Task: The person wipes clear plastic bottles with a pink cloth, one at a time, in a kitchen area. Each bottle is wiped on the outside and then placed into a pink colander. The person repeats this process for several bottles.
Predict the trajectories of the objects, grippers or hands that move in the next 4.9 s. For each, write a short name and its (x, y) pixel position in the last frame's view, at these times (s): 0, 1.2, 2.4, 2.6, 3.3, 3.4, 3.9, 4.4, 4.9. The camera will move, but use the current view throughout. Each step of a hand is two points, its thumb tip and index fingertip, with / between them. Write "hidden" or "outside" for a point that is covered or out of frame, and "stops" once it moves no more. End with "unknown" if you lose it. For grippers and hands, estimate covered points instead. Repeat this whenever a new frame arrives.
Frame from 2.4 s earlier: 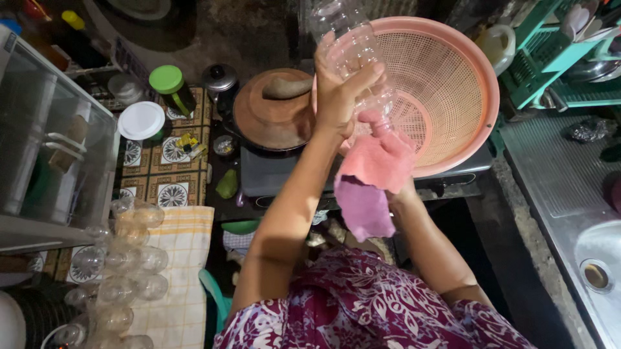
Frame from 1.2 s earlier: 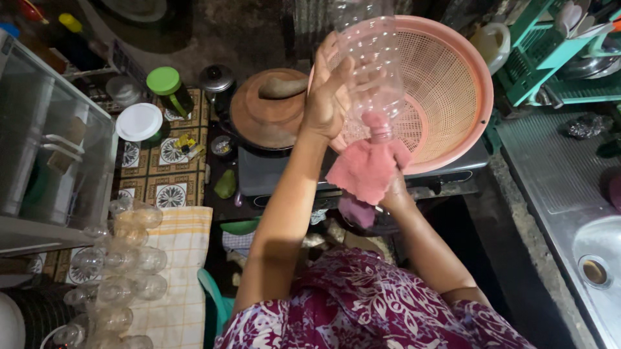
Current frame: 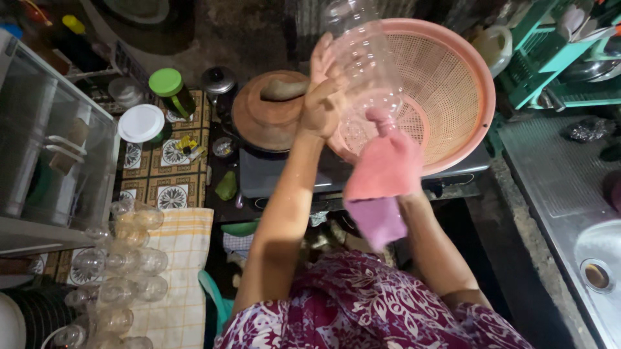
pink and purple cloth: (382, 179) (392, 183) (414, 148) (397, 140) (393, 64) (402, 66) (403, 115) (388, 70) (294, 111)
clear plastic bottle: (363, 56) (354, 53) (362, 40) (361, 44) (369, 135) (373, 129) (374, 137) stops
left hand: (342, 79)/(328, 30) (354, 76)/(354, 13) (384, 70)/(346, 2) (390, 55)/outside (379, 127)/(366, 90) (373, 127)/(367, 95) (363, 126)/(360, 100) (371, 105)/(349, 72) (227, 134)/(202, 111)
right hand: (367, 137)/(374, 108) (371, 135)/(369, 155) (382, 111)/(397, 92) (380, 118)/(392, 101) (378, 81)/(411, 53) (387, 79)/(411, 63) (390, 120)/(404, 91) (394, 73)/(393, 61) (298, 97)/(288, 72)

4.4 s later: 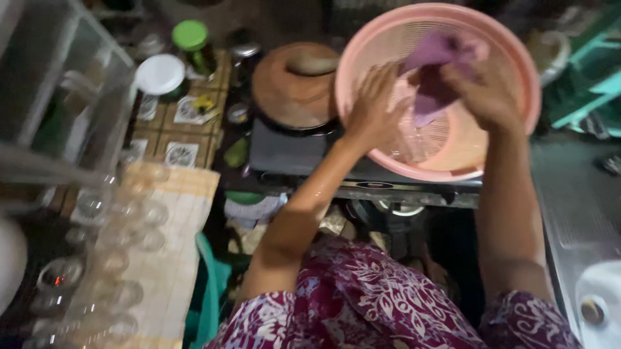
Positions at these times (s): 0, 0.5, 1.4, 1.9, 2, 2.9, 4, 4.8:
pink and purple cloth: (439, 68) (335, 93) (266, 118) (277, 117) (287, 112) (415, 80) (434, 74) (407, 88)
clear plastic bottle: (144, 211) (144, 211) (129, 225) (249, 136) (262, 123) (387, 120) (395, 111) (386, 118)
left hand: (411, 101)/(397, 62) (260, 103)/(239, 74) (125, 201)/(123, 197) (204, 78)/(195, 57) (237, 68)/(223, 37) (402, 177)/(384, 76) (400, 116)/(377, 77) (377, 114)/(386, 107)
right hand: (446, 73)/(447, 59) (345, 80)/(338, 50) (256, 87)/(269, 45) (254, 141)/(247, 98) (268, 135)/(265, 91) (399, 84)/(385, 54) (447, 78)/(442, 61) (384, 100)/(412, 57)

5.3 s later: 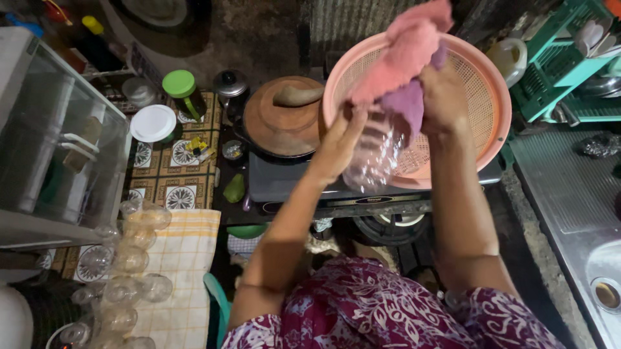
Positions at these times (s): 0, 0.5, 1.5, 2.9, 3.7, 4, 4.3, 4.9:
pink and purple cloth: (406, 68) (407, 62) (410, 49) (421, 91) (414, 95) (417, 108) (411, 176) (388, 200)
clear plastic bottle: (376, 145) (397, 81) (389, 82) (396, 88) (392, 90) (392, 96) (384, 159) (374, 156)
left hand: (364, 114)/(372, 101) (410, 64)/(376, 19) (376, 87)/(368, 57) (372, 118)/(366, 75) (366, 125)/(357, 74) (376, 131)/(356, 87) (371, 198)/(359, 147) (355, 172)/(354, 141)

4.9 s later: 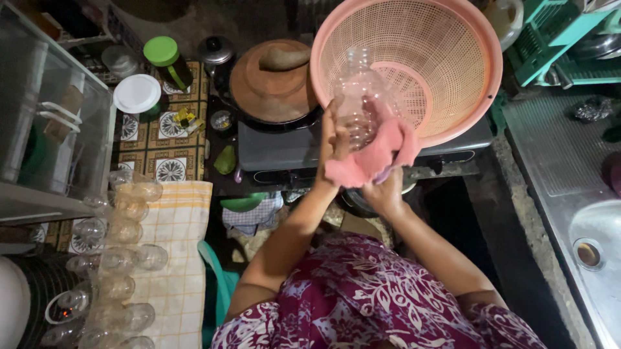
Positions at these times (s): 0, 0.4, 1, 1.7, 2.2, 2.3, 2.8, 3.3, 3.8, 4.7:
pink and purple cloth: (376, 157) (376, 159) (376, 150) (356, 136) (369, 108) (372, 105) (379, 102) (373, 156) (361, 144) (381, 103)
clear plastic bottle: (361, 111) (353, 114) (344, 113) (353, 131) (372, 158) (368, 155) (368, 145) (363, 127) (359, 129) (372, 142)
left hand: (341, 128)/(340, 97) (337, 117)/(346, 101) (330, 117)/(343, 105) (353, 141)/(357, 127) (354, 143)/(373, 144) (365, 148)/(357, 134) (377, 158)/(352, 122) (357, 146)/(343, 118) (356, 151)/(363, 138) (390, 171)/(358, 134)
right hand: (358, 165)/(367, 153) (364, 169)/(378, 144) (367, 176)/(370, 153) (342, 142)/(362, 111) (377, 87)/(365, 78) (384, 79)/(371, 72) (390, 82)/(362, 78) (362, 167)/(388, 137) (356, 150)/(367, 134) (400, 79)/(380, 78)

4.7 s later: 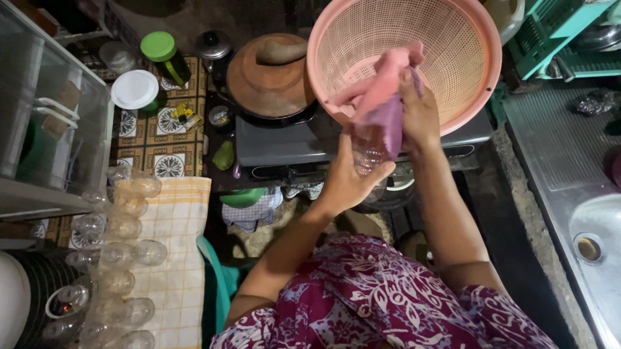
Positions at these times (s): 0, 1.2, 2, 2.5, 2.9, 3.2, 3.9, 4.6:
pink and purple cloth: (383, 97) (372, 164) (380, 160) (364, 154) (382, 121) (376, 117) (385, 113) (387, 110)
clear plastic bottle: (373, 138) (348, 121) (355, 126) (361, 137) (384, 167) (375, 160) (375, 163) (375, 174)
left hand: (391, 167)/(358, 129) (334, 123)/(343, 112) (342, 126)/(353, 117) (370, 145)/(376, 126) (371, 170)/(369, 143) (392, 185)/(372, 147) (388, 194)/(387, 161) (367, 194)/(400, 173)
right hand: (403, 73)/(383, 72) (362, 185)/(366, 167) (367, 189)/(373, 165) (353, 171)/(364, 138) (382, 113)/(379, 79) (383, 100)/(381, 75) (389, 104)/(384, 80) (397, 105)/(384, 76)

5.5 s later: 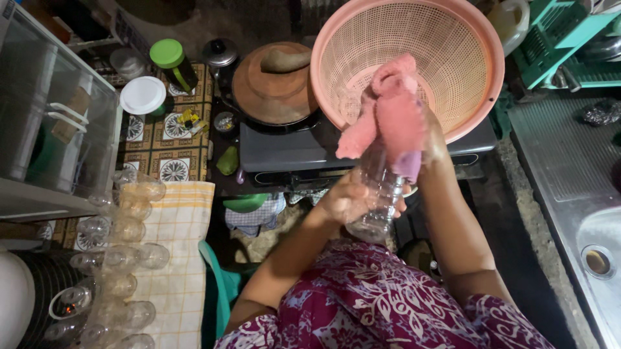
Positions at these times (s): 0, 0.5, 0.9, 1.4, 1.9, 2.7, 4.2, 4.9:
pink and purple cloth: (390, 116) (378, 117) (347, 139) (324, 173) (321, 172) (320, 151) (320, 175) (328, 181)
clear plastic bottle: (378, 179) (374, 164) (340, 148) (290, 139) (291, 140) (308, 153) (292, 140) (292, 142)
left hand: (370, 194)/(394, 162) (382, 166)/(359, 128) (320, 148)/(331, 130) (262, 143)/(287, 121) (270, 138)/(296, 117) (309, 152)/(318, 133) (267, 134)/(299, 127) (258, 144)/(304, 120)
right hand: (394, 99)/(385, 81) (396, 97)/(383, 81) (349, 153)/(348, 139) (329, 217)/(321, 194) (336, 215)/(322, 198) (309, 144)/(304, 104) (314, 213)/(307, 181) (332, 189)/(337, 145)

